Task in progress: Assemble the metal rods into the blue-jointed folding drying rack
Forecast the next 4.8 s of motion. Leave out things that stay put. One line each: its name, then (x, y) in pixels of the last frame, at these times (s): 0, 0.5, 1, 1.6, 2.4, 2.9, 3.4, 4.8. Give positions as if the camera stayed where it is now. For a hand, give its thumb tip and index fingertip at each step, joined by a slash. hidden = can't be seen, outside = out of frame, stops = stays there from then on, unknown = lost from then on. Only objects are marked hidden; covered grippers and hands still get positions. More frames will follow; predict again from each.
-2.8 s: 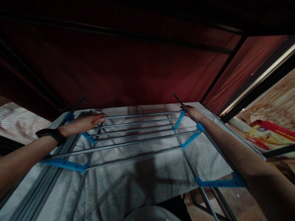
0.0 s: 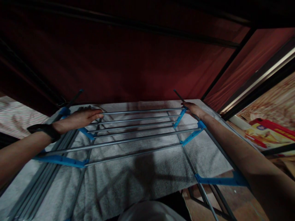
left hand: (102, 115)/(103, 115) (102, 116)/(104, 114) (102, 116)/(104, 115) (102, 116)/(103, 114) (103, 116)/(104, 115) (91, 107)/(93, 102) (80, 111)/(80, 112) (77, 121)/(81, 117)

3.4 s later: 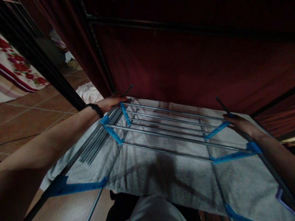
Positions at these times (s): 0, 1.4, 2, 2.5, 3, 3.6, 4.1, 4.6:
left hand: (130, 100)/(129, 100) (127, 106)/(128, 104) (126, 105)/(127, 104) (125, 106)/(126, 104) (127, 106)/(128, 104) (124, 97)/(127, 100) (125, 98)/(128, 100) (134, 107)/(134, 107)
right hand: (224, 118)/(223, 117) (224, 118)/(223, 116) (223, 118)/(222, 116) (222, 117)/(221, 116) (218, 117)/(217, 112) (196, 118)/(192, 116) (194, 117)/(192, 117) (193, 116)/(193, 117)

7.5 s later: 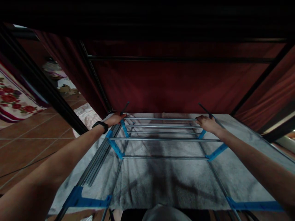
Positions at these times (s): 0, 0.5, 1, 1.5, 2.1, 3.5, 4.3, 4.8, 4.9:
right hand: (197, 121)/(196, 121) (196, 121)/(194, 118) (190, 166)/(181, 155) (195, 185)/(189, 174) (195, 185)/(192, 177) (196, 183)/(195, 175) stops

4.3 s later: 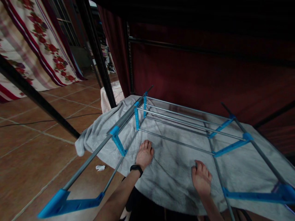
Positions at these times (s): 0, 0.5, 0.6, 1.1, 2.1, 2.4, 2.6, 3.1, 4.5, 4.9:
right hand: (195, 168)/(195, 162) (195, 168)/(195, 163) (196, 169)/(196, 163) (196, 169)/(198, 161) (196, 170)/(197, 162) (196, 169)/(197, 162) (196, 170)/(197, 162) (196, 171)/(196, 163) (195, 168)/(196, 162) (199, 161)/(197, 156)

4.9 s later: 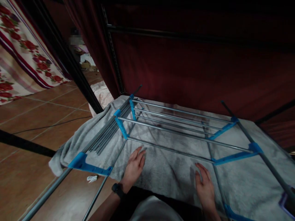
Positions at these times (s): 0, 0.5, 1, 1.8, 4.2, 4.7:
left hand: (143, 158)/(145, 152) (153, 137)/(160, 131) (159, 130)/(164, 125) (156, 151)/(160, 147) (152, 147)/(156, 145) (170, 108)/(174, 105)
right hand: (198, 174)/(195, 166) (215, 160)/(212, 154) (239, 163)/(246, 159) (207, 167)/(210, 163) unknown

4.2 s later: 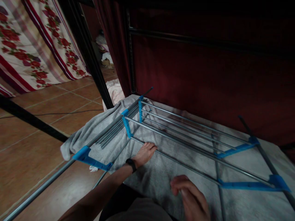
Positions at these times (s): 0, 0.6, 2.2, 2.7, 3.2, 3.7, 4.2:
gray metal rod: hidden hidden hidden hidden (128, 78) (193, 85) (246, 187)
left hand: (154, 151)/(158, 149) (179, 119)/(184, 115) unknown

